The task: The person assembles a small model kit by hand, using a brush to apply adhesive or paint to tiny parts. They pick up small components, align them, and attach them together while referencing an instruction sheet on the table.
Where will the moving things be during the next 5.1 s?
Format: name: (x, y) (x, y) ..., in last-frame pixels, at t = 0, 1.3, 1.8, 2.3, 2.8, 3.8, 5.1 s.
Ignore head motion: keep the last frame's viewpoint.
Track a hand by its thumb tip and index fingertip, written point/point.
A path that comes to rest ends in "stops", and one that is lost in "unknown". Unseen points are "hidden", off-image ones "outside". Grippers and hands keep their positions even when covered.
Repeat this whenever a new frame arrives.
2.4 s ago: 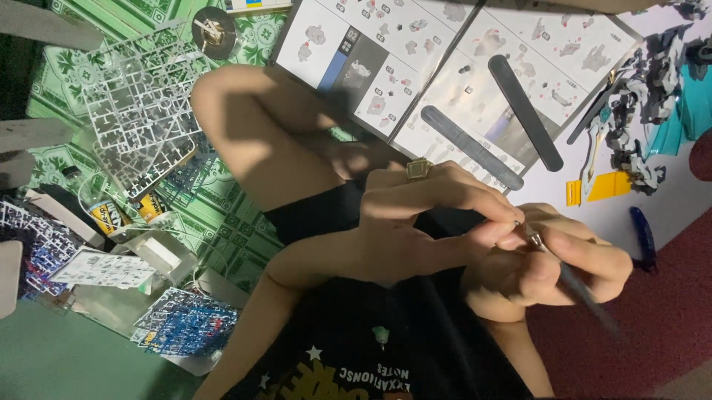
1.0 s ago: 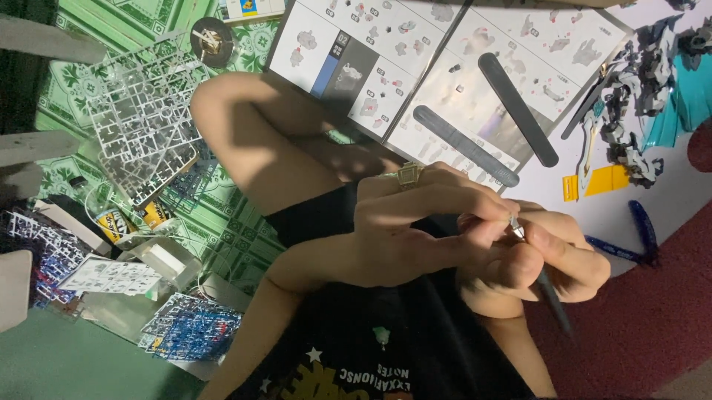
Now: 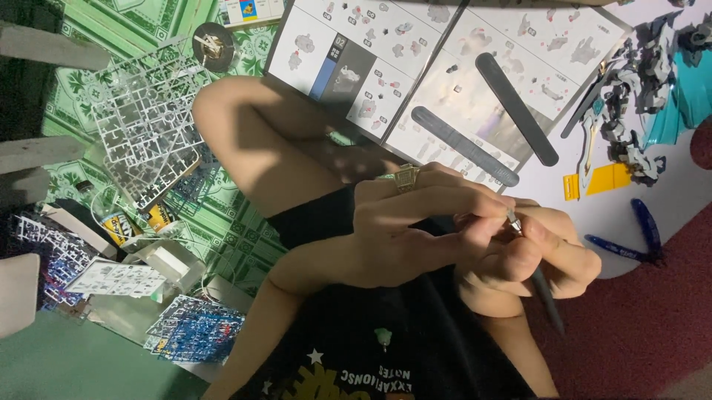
hobby knife with dark handle: (538, 278) (551, 275) (569, 277) (559, 282) (550, 286) (539, 282) (537, 274)
left hand: (494, 233)/(493, 211) (497, 253)/(501, 222) (487, 224)/(490, 205) (490, 224)/(493, 209) (490, 229)/(496, 216) (486, 222)/(495, 209) (521, 236)/(505, 213)
right hand: (507, 224)/(539, 226) (538, 252)/(554, 233) (546, 238)/(560, 224) (536, 260)/(547, 229) (524, 267)/(542, 236) (520, 255)/(539, 224) (526, 243)/(534, 220)

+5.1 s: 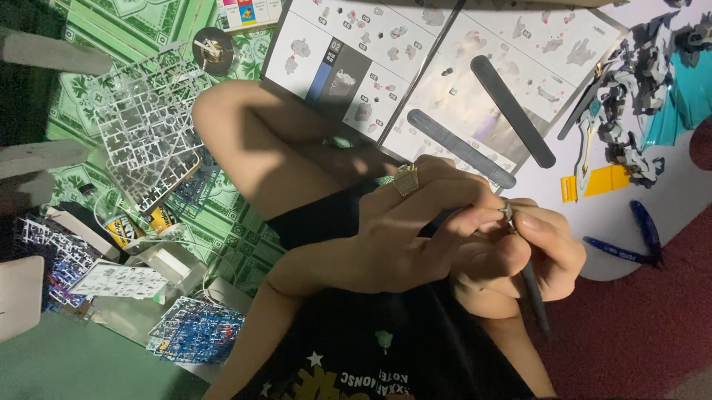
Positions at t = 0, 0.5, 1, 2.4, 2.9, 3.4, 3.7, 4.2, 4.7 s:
hobby knife with dark handle: (530, 277) (533, 276) (533, 275) (555, 291) (598, 310) (589, 309) (588, 313) (579, 323) (581, 324)
tiny grey model part: (505, 210) (507, 208) (507, 209) (510, 226) hidden hidden hidden hidden (510, 257)
left hand: (513, 238)/(495, 215) (503, 220)/(498, 210) (503, 226)/(498, 213) (490, 226)/(494, 213) (500, 249)/(505, 243) (498, 267)/(509, 263) (491, 277)/(507, 267) (487, 277)/(498, 268) (502, 267)/(497, 249)
right hand: (519, 245)/(528, 223) (527, 246)/(527, 223) (526, 249)/(532, 221) (538, 265)/(540, 241) (559, 264)/(571, 245) (528, 251)/(568, 244) (528, 261)/(562, 251) (563, 307)/(577, 264) (551, 292)/(559, 262)

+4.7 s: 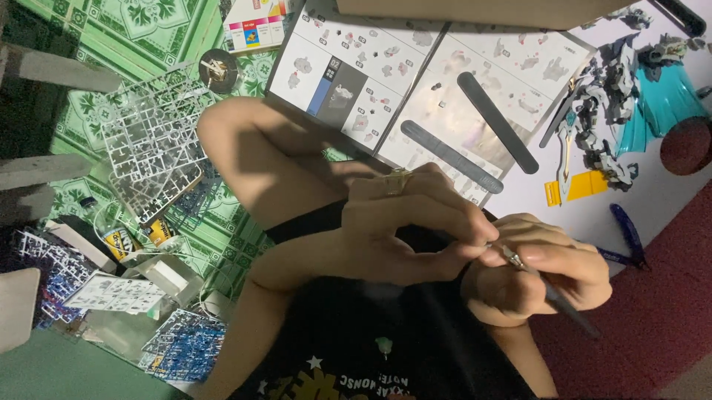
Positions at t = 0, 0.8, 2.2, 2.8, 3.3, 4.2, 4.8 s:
hobby knife with dark handle: (547, 290) (536, 286) (534, 117) (524, 108) stops
tiny grey model part: (489, 244) (485, 236) (418, 191) (432, 198) (447, 202) (462, 223) (455, 210)
left hand: (483, 255)/(476, 236) (473, 254)/(467, 226) (410, 199)/(411, 185) (421, 197)/(425, 187) (435, 199)/(437, 189) (450, 222)/(454, 215) (444, 211)/(445, 204)
right hand: (529, 279)/(535, 252) (497, 272)/(511, 241) (527, 131)/(515, 106) (434, 202)/(440, 201) (452, 204)/(448, 206) (464, 223)/(463, 228) (458, 210)/(458, 214)

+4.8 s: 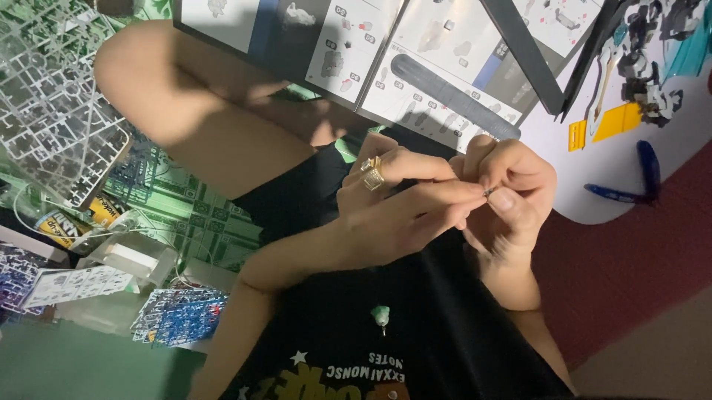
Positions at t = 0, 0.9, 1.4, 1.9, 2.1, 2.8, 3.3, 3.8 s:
tiny grey model part: (488, 192) (487, 170) hidden hidden hidden hidden (525, 172) (510, 179)
left hand: (474, 195)/(477, 191) (471, 171)/(479, 164) (478, 30)/(493, 1) (469, 14)/outside (468, 17)/outside (472, 18)/outside (497, 158)/(508, 147) (499, 180)/(502, 164)
right hand: (493, 191)/(488, 190) (493, 176)/(487, 168) (545, 31)/(549, 23) (541, 15)/(541, 9) (535, 12)/(537, 6) (556, 46)/(560, 46) (537, 169)/(526, 171) (516, 182)/(515, 177)

